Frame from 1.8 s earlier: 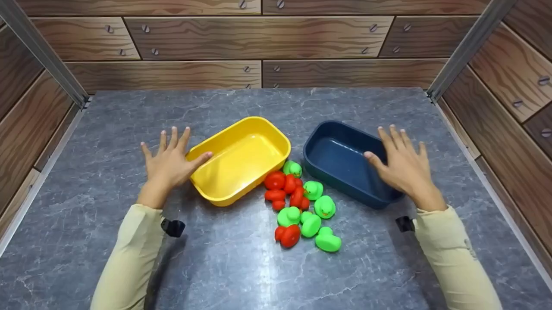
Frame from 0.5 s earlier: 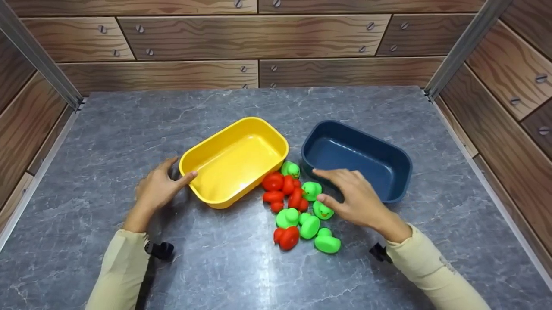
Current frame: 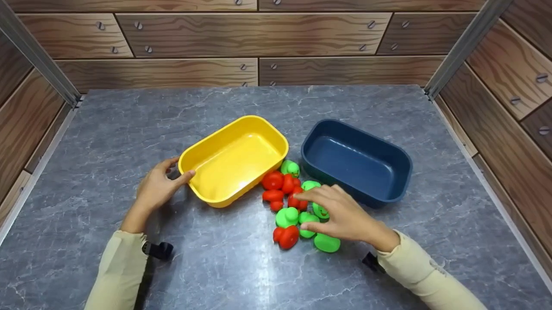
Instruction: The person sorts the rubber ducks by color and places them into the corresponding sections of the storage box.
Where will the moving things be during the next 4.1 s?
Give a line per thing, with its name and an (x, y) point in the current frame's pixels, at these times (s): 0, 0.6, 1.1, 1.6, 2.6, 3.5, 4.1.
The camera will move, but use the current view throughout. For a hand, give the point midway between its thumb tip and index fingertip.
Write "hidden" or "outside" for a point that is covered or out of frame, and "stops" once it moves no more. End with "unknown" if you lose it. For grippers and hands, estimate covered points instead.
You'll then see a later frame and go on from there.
red rubber duck: (286, 236) (286, 236) (286, 236) (285, 236) (283, 218) (276, 170) (271, 158)
right hand: (305, 214) (297, 231) (296, 236) (297, 236) (297, 219) (291, 174) (285, 161)

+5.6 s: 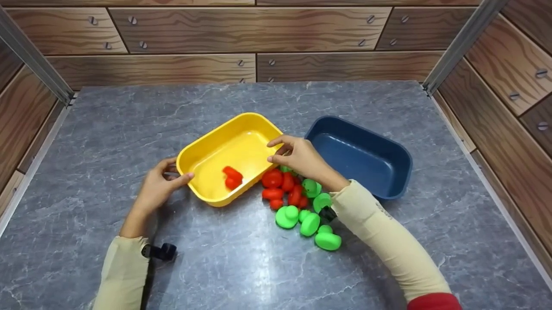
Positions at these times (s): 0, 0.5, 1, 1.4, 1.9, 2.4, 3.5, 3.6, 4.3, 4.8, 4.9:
right hand: (276, 158) (277, 167) (288, 180) (296, 187) (301, 193) (304, 195) stops

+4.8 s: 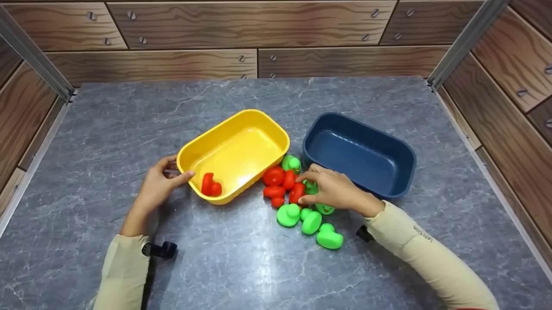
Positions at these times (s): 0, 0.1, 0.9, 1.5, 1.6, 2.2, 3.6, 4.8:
red rubber duck: (297, 194) (298, 192) (298, 181) (295, 172) (291, 168) (276, 155) (246, 152) (248, 135)
right hand: (305, 196) (305, 196) (307, 184) (305, 173) (303, 170) (289, 157) (257, 155) (259, 151)

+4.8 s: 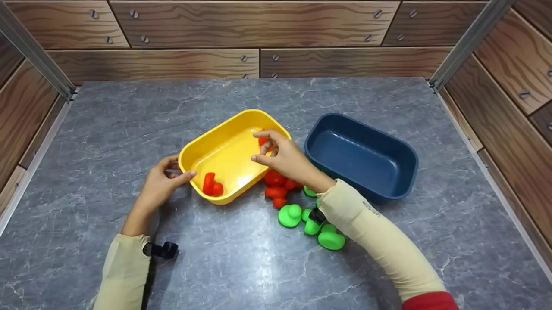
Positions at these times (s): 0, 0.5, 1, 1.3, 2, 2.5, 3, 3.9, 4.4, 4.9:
right hand: (261, 152) (262, 154) (273, 165) (278, 174) (282, 188) (284, 194) (284, 198) (286, 198) (287, 195) (291, 190)

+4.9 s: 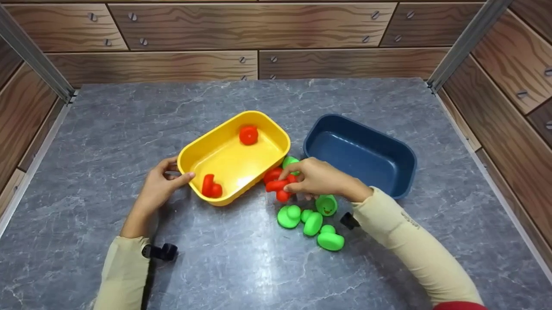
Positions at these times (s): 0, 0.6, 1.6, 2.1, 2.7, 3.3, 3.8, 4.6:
red rubber duck: (279, 189) (278, 173) (256, 149) (239, 157) (237, 154) (230, 184) stops
right hand: (290, 191) (292, 175) (271, 152) (255, 159) (252, 157) (259, 152) (273, 159) (294, 172)

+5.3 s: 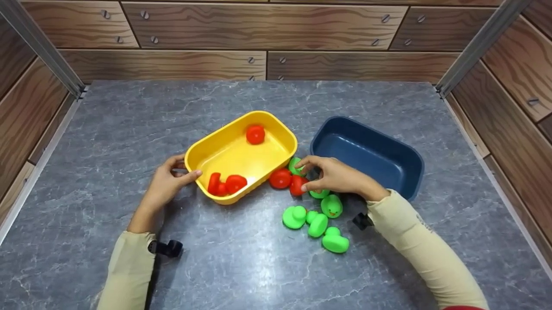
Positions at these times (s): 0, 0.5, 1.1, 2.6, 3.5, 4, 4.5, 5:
red rubber duck: (298, 185) (298, 185) (298, 185) (301, 158) (287, 140) (274, 139) stops
right hand: (305, 182) (303, 187) (302, 189) (310, 163) (296, 145) (283, 144) stops

